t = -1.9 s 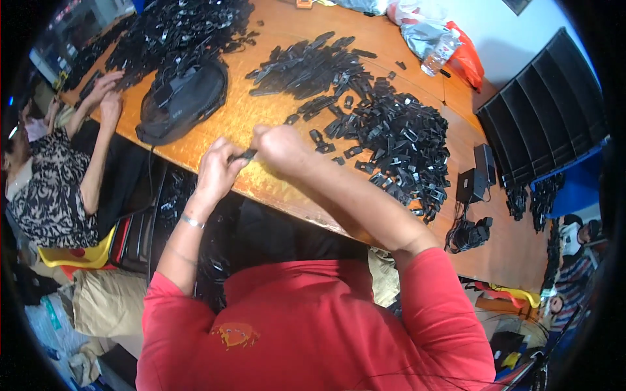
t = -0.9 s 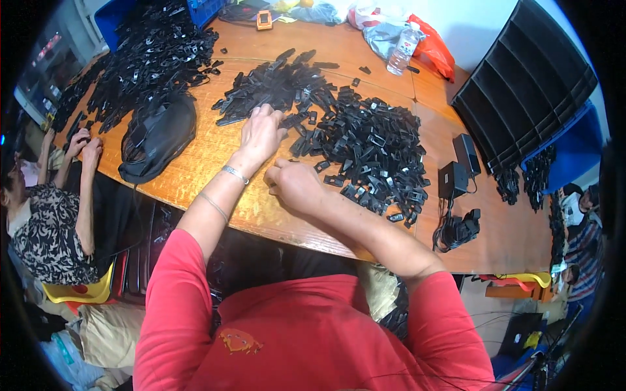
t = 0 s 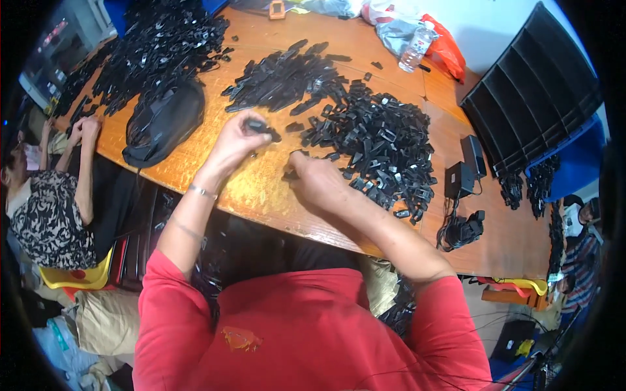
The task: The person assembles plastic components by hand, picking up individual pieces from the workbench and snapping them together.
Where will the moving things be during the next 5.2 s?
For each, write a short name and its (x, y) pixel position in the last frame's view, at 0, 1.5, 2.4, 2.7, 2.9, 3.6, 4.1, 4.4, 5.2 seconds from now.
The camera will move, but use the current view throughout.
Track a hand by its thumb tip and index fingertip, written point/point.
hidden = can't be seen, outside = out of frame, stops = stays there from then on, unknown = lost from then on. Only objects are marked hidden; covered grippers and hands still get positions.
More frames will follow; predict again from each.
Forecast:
long black plastic strip: (305, 106) (305, 106) (264, 127) (254, 159) (253, 161) hidden hidden hidden hidden
long black plastic strip: hidden hidden hidden hidden hidden hidden (244, 115) (248, 137) (238, 157)
small black plastic buckle: hidden hidden hidden hidden hidden hidden (284, 132) (276, 163) (246, 155)
left hand: (269, 137)/(266, 122) (223, 166)/(224, 157) (252, 135)/(255, 126) (247, 165)/(246, 155) (247, 167)/(246, 159) (184, 185)/(186, 173) (245, 125)/(237, 116) (241, 138)/(245, 129) (239, 163)/(234, 155)
right hand: (294, 181)/(297, 169) (298, 157)/(299, 154) (294, 180)/(295, 176) (276, 165)/(278, 154) (274, 165)/(276, 155) (285, 139)/(284, 135) (286, 138)/(285, 131) (278, 167)/(281, 159) (253, 158)/(255, 152)

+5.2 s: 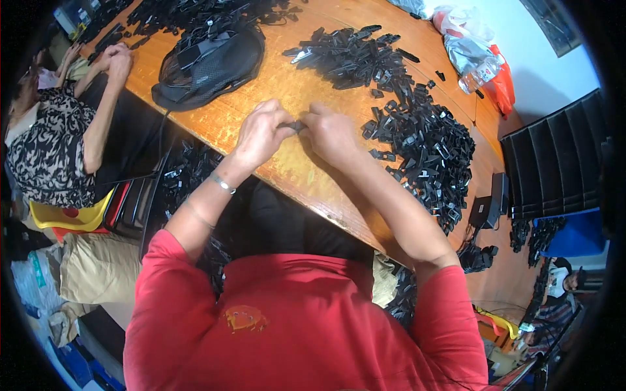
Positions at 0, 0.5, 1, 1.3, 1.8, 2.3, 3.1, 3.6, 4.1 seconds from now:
long black plastic strip: (291, 125) (187, 189) hidden hidden hidden hidden hidden hidden hidden
small black plastic buckle: (300, 125) (193, 182) hidden hidden hidden hidden hidden hidden hidden
left hand: (290, 132)/(288, 122) (191, 197)/(184, 194) (242, 201)/(232, 182) (218, 213)/(212, 201) (193, 231)/(186, 217) (212, 244)/(196, 225) (247, 221)/(235, 202) (249, 203)/(236, 183) (254, 195)/(248, 175)
right hand: (306, 131)/(311, 126) (291, 142)/(290, 139) (294, 142)/(290, 139) (298, 140)/(292, 136) (301, 139)/(294, 136) (298, 139)/(293, 135) (295, 141)/(290, 136) (292, 144)/(290, 138) (292, 145)/(288, 142)

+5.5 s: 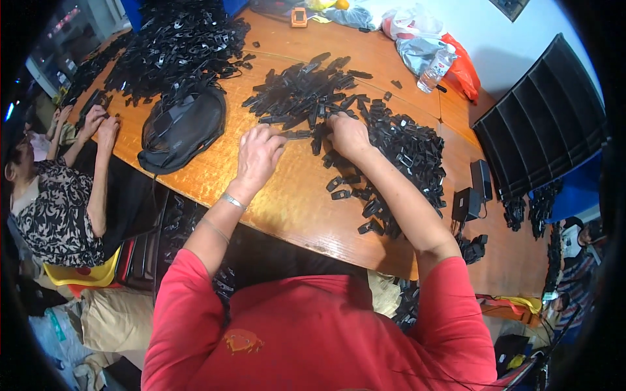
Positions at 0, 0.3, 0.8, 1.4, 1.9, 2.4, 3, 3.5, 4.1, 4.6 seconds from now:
long black plastic strip: hidden (275, 154) (268, 171) (266, 181) (243, 195) hidden hidden hidden hidden hidden
small black plastic buckle: hidden (327, 124) (295, 176) (280, 178) (256, 194) hidden hidden hidden hidden hidden
long black plastic strip: (296, 134) (296, 134) (296, 134) (296, 134) (296, 134) (296, 134) (276, 179) (271, 180) (272, 181) (243, 198)
small black plastic buckle: hidden hidden hidden hidden hidden hidden (304, 172) (286, 174) (285, 177) (254, 197)
left hand: (281, 148)/(284, 139) (281, 160)/(280, 148) (274, 180)/(275, 162) (263, 190)/(260, 176) (236, 204)/(232, 194) (283, 145)/(285, 133) (271, 184)/(269, 174) (267, 188)/(262, 180) (266, 189)/(263, 180) (235, 208)/(233, 200)
right hand: (335, 136)/(332, 127) (329, 133)/(333, 123) (297, 182)/(303, 174) (284, 183)/(286, 174) (266, 196)/(273, 192) (333, 161)/(328, 156) (303, 179)/(312, 170) (290, 181)/(290, 171) (291, 183)/(287, 172) (283, 192)/(286, 186)

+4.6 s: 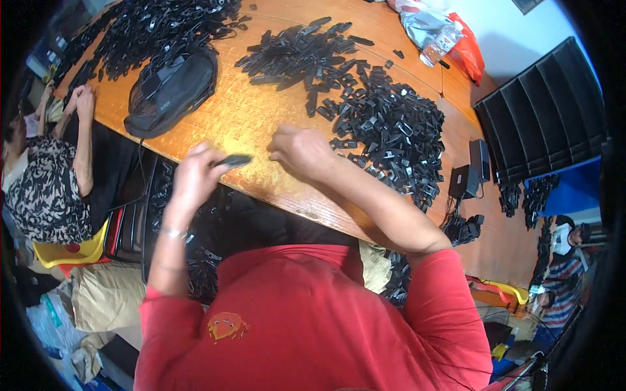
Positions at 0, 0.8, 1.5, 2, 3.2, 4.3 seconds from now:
long black plastic strip: (312, 102) (307, 112) (286, 134) (283, 136) hidden hidden
small black plastic buckle: hidden (332, 112) (313, 153) (293, 135) hidden hidden
long black plastic strip: hidden hidden hidden hidden (258, 113) (244, 170)
small black plastic buckle: hidden hidden hidden hidden (302, 130) (256, 166)
left hand: (223, 171)/(220, 162) (302, 108)/(310, 102) (274, 142)/(272, 130) (276, 142)/(272, 134) (259, 122)/(256, 107) (237, 178)/(231, 169)
right hand: (274, 154)/(277, 147) (331, 138)/(332, 129) (316, 156)/(319, 152) (291, 139)/(293, 128) (307, 136)/(310, 129) (266, 167)/(263, 157)

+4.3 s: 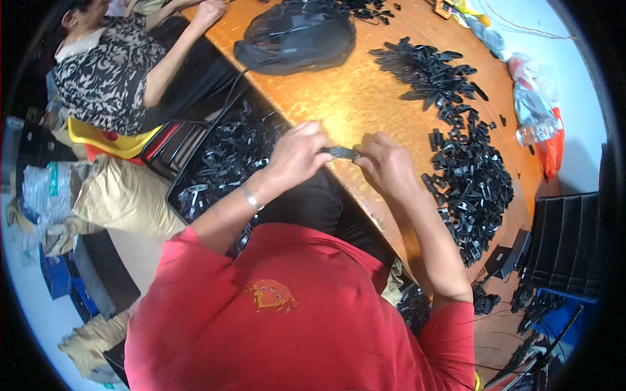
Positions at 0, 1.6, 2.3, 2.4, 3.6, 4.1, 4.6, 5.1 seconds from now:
small black plastic buckle: hidden (408, 137) (388, 133) (389, 134) hidden hidden hidden hidden
small black plastic buckle: hidden hidden hidden hidden (409, 146) (402, 141) (394, 135) (394, 134)
left hand: (328, 155)/(326, 144) (369, 135)/(373, 128) (364, 134)/(367, 124) (366, 135)/(368, 125) (423, 112)/(425, 109) (391, 122)/(392, 111) (373, 135)/(377, 122) (368, 133)/(370, 122)
right hand: (360, 160)/(362, 149) (408, 142)/(412, 136) (389, 142)/(393, 131) (389, 143)/(392, 131) (409, 154)/(409, 139) (406, 172)/(410, 169) (393, 144)/(398, 134) (393, 144)/(397, 132)

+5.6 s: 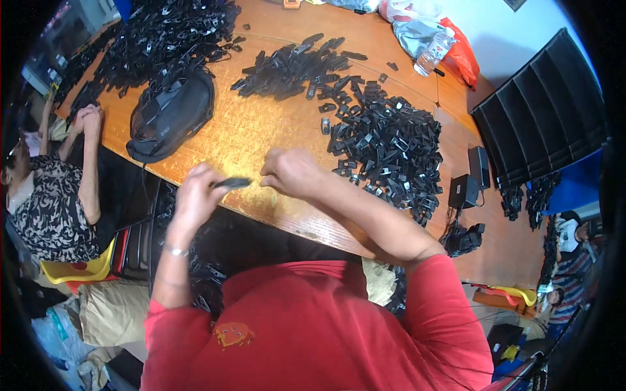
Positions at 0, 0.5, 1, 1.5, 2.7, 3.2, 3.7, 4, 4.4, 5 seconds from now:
long black plastic strip: hidden hidden (296, 117) (300, 132) (247, 175) hidden hidden hidden hidden hidden
small black plastic buckle: (326, 126) hidden hidden hidden (256, 173) hidden hidden hidden hidden hidden
long black plastic strip: hidden hidden hidden hidden (280, 123) (280, 123) (268, 156) (262, 168) stops
small black plastic buckle: hidden hidden hidden hidden (321, 151) (314, 162) (307, 174) (293, 169) (271, 164) (271, 162)
left hand: (222, 191)/(219, 182) (264, 116)/(265, 96) (287, 125)/(288, 115) (295, 141)/(292, 131) (248, 182)/(243, 175) (236, 155)/(237, 140) (260, 159)/(268, 152) (264, 175)/(261, 162) (249, 178)/(244, 167) (250, 177)/(245, 169)
right hand: (266, 178)/(272, 170) (319, 131)/(321, 131) (305, 168)/(303, 160) (310, 178)/(310, 173) (262, 177)/(263, 170) (317, 156)/(316, 153) (306, 180)/(308, 175) (297, 176)/(299, 169) (275, 171)/(274, 161) (276, 168)/(274, 158)

